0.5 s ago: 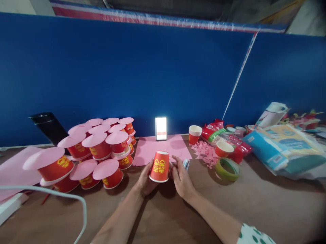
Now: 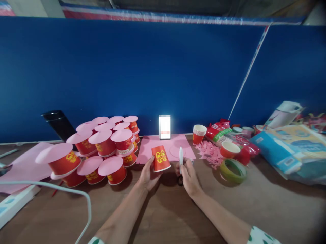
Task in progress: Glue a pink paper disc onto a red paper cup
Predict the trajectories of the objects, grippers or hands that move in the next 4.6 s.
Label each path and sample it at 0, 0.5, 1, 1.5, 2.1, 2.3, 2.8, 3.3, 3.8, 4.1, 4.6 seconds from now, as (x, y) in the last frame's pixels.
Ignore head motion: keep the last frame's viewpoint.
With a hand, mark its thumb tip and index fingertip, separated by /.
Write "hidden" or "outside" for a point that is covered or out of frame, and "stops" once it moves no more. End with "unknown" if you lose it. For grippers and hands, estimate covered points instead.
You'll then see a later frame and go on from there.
red paper cup: (161, 159) (162, 159) (162, 157) (169, 157) (168, 159) (167, 160) (163, 159) (163, 161) (161, 161) stops
white marker pen: (181, 159) (184, 161) (181, 163) (188, 158) (188, 158) (187, 158) (186, 161) (177, 171) (184, 165) (181, 161) (178, 160)
left hand: (155, 156)/(160, 155) (159, 157)/(159, 154) (159, 157)/(159, 153) (162, 158)/(161, 153) (160, 157)/(159, 153) (158, 156)/(158, 154) (154, 155)/(158, 154) stops
right hand: (181, 164)/(179, 163) (179, 165)/(180, 166) (174, 168)/(173, 163) (179, 161)/(178, 162) (178, 160)/(179, 162) (180, 159)/(180, 163) (181, 162)/(179, 156) (175, 172)/(170, 165) (186, 165)/(179, 168) (185, 163)/(180, 166) (182, 163)/(178, 160)

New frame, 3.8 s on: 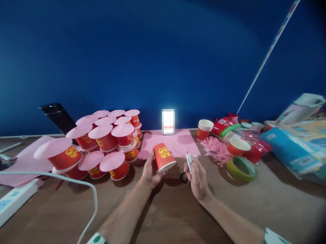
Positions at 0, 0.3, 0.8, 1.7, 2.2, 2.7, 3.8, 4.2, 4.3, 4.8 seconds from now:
white marker pen: (190, 162) (186, 158) (183, 156) (184, 166) (192, 164) (191, 165) (181, 176) (191, 175) (192, 172) (192, 171)
right hand: (192, 162)/(184, 165) (191, 160)/(185, 163) (188, 160)/(183, 156) (181, 170)/(179, 161) (189, 165)/(185, 158) (186, 165)/(183, 160) (178, 177)/(170, 168) (185, 176)/(181, 165) (188, 173)/(183, 162) (189, 172)/(183, 162)

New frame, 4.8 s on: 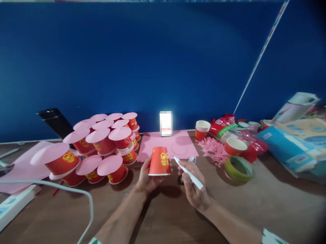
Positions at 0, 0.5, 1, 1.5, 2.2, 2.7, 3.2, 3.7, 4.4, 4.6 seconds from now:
red paper cup: (160, 161) (166, 161) (168, 164) stops
white marker pen: (188, 173) (188, 175) (186, 174) (186, 174) (189, 169) (191, 166) (192, 166) (192, 165) stops
left hand: (154, 155)/(166, 155) (160, 155)/(166, 153) (162, 155)/(169, 159) (162, 155)/(169, 158) (163, 156)/(171, 159) (163, 156)/(172, 160) (163, 157)/(172, 159) (163, 156)/(172, 158) stops
right hand: (185, 174)/(179, 164) (181, 172)/(179, 169) (180, 172)/(177, 171) (179, 172)/(176, 171) (182, 168)/(179, 169) (185, 164)/(183, 165) (185, 164)/(183, 165) (186, 164)/(184, 165) (188, 161)/(185, 157) (187, 162)/(183, 158)

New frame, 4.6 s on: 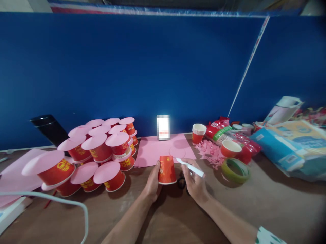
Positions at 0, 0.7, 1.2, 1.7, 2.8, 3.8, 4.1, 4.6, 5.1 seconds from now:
right hand: (185, 166)/(181, 162) (184, 167)/(181, 161) (184, 167)/(181, 162) (184, 167)/(181, 162) (184, 167)/(181, 163) (184, 168)/(181, 166) (183, 170)/(181, 166) (181, 171)/(178, 167) (180, 171)/(178, 167)

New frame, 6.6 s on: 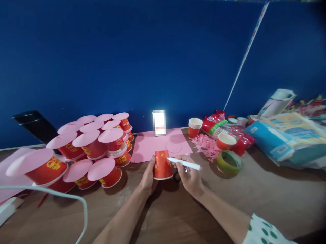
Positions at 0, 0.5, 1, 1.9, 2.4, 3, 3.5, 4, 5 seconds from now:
white marker pen: (184, 163) (185, 163) (182, 168) stops
left hand: (157, 156)/(167, 158) (156, 156)/(165, 157) (156, 155)/(165, 157) (156, 156)/(164, 158) (156, 156)/(164, 158) (153, 156)/(160, 156) (155, 156)/(161, 157) (154, 155)/(161, 157) (157, 156)/(164, 156)
right hand: (178, 164)/(175, 161) (179, 162)/(176, 160) (175, 167)/(172, 165) (174, 168)/(171, 166) (176, 167)/(172, 165) (177, 164)/(174, 164) (177, 165)/(174, 165) (177, 165)/(175, 166) (176, 166)/(173, 164)

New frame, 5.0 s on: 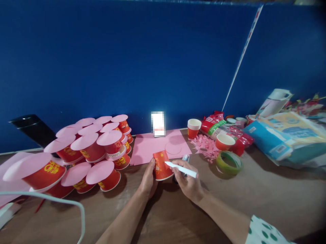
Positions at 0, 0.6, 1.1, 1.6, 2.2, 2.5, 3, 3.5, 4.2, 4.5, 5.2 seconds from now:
left hand: (156, 158)/(163, 158) (161, 161)/(164, 156) (162, 161)/(165, 157) (161, 161)/(164, 157) (162, 161)/(165, 157) (162, 161)/(165, 157) (158, 158)/(165, 158) stops

